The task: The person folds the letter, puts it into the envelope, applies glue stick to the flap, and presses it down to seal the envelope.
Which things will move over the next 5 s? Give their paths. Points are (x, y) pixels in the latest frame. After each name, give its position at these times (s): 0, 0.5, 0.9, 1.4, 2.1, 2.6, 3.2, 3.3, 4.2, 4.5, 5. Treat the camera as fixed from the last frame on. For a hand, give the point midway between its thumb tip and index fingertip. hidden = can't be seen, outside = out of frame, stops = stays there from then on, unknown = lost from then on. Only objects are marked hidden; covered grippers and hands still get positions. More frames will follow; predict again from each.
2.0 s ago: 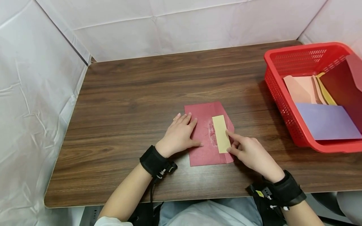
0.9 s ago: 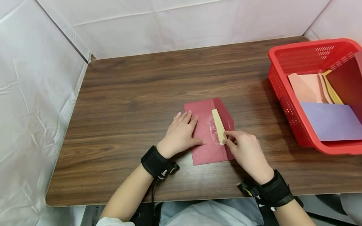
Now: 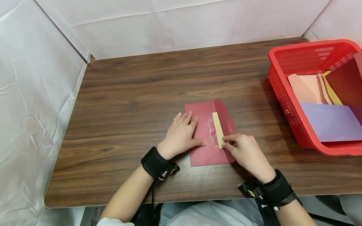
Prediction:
yellow glue stick: hidden hidden hidden hidden hidden hidden (179, 134) (179, 134) (191, 135) (198, 143) (204, 147)
yellow glue stick cap: hidden (172, 121) (172, 121) (172, 121) (172, 121) (172, 121) (175, 123) (179, 123) (212, 132) (226, 143) (234, 147)
left hand: (202, 130) (202, 134) (202, 134) (202, 134) (202, 134) (199, 130) (181, 137) (182, 138) (190, 137) (200, 144) (202, 148)
right hand: (222, 140) (219, 139) (221, 139) (241, 131) (228, 127) (233, 124) (237, 120) (239, 120) (223, 123) (214, 136) (220, 140)

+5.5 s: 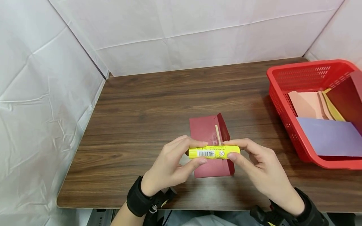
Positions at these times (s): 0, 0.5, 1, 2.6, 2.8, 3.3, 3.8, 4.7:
yellow glue stick: (209, 152) (214, 156) (213, 162) (174, 148) (178, 145) (175, 143) (172, 144) (168, 146)
yellow glue stick cap: (235, 151) (242, 161) (239, 170) (295, 134) (283, 131) (281, 127) (266, 132) (252, 137)
left hand: (207, 153) (211, 154) (210, 158) (167, 146) (175, 145) (170, 142) (169, 144) (165, 144)
right hand: (226, 149) (233, 159) (231, 166) (297, 133) (281, 129) (279, 125) (263, 133) (249, 138)

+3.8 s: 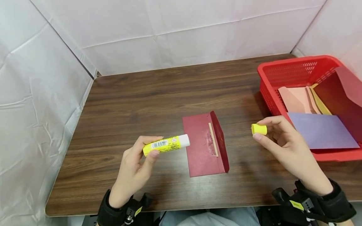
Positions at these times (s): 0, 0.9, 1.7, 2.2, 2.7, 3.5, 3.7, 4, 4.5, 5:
yellow glue stick: (166, 145) (162, 147) (161, 146) (154, 130) (177, 124) (200, 126) (205, 126) (211, 129) (220, 130) (217, 133)
yellow glue stick cap: (259, 129) (245, 134) (247, 136) stops
left hand: (163, 145) (159, 145) (159, 143) (150, 134) (176, 130) (202, 133) (206, 134) (211, 137) (209, 134) (215, 132)
right hand: (256, 130) (242, 135) (242, 136) (243, 134) (245, 133) (242, 117) (227, 123) (215, 130) (223, 130) (219, 134)

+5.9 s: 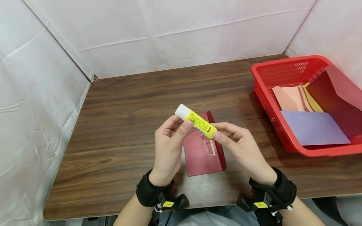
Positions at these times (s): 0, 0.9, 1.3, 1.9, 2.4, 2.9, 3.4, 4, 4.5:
yellow glue stick: (197, 122) (197, 121) (199, 124) (196, 123) (201, 126) (211, 140) (203, 129) (202, 128) (197, 126)
left hand: (192, 117) (193, 116) (195, 120) (192, 119) (198, 120) (208, 138) (199, 125) (197, 122) (194, 122)
right hand: (211, 129) (212, 132) (212, 134) (207, 136) (214, 139) (216, 137) (215, 137) (214, 138) (208, 140)

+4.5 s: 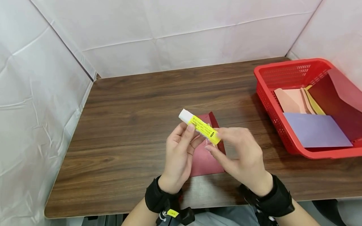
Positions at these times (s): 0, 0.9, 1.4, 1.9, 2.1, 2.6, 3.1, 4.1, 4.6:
yellow glue stick: (200, 127) (201, 129) (204, 130) (203, 130) (205, 130) (228, 123) (220, 129) (223, 137) (224, 143)
left hand: (197, 122) (198, 124) (201, 127) (201, 127) (202, 129) (193, 138) (192, 142) stops
right hand: (212, 140) (215, 142) (221, 138) (216, 139) (217, 136) (236, 123) (225, 126) (225, 136) (227, 140)

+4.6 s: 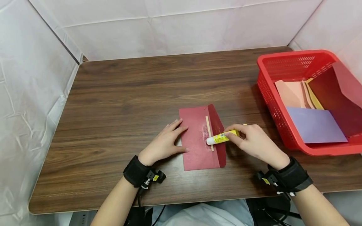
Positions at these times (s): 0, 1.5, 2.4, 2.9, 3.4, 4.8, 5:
yellow glue stick: (222, 137) (211, 128) (207, 115) (213, 123) (209, 128) (208, 121) (211, 123)
right hand: (225, 135) (211, 131) (205, 113) (211, 120) (206, 125) (207, 121) (211, 124)

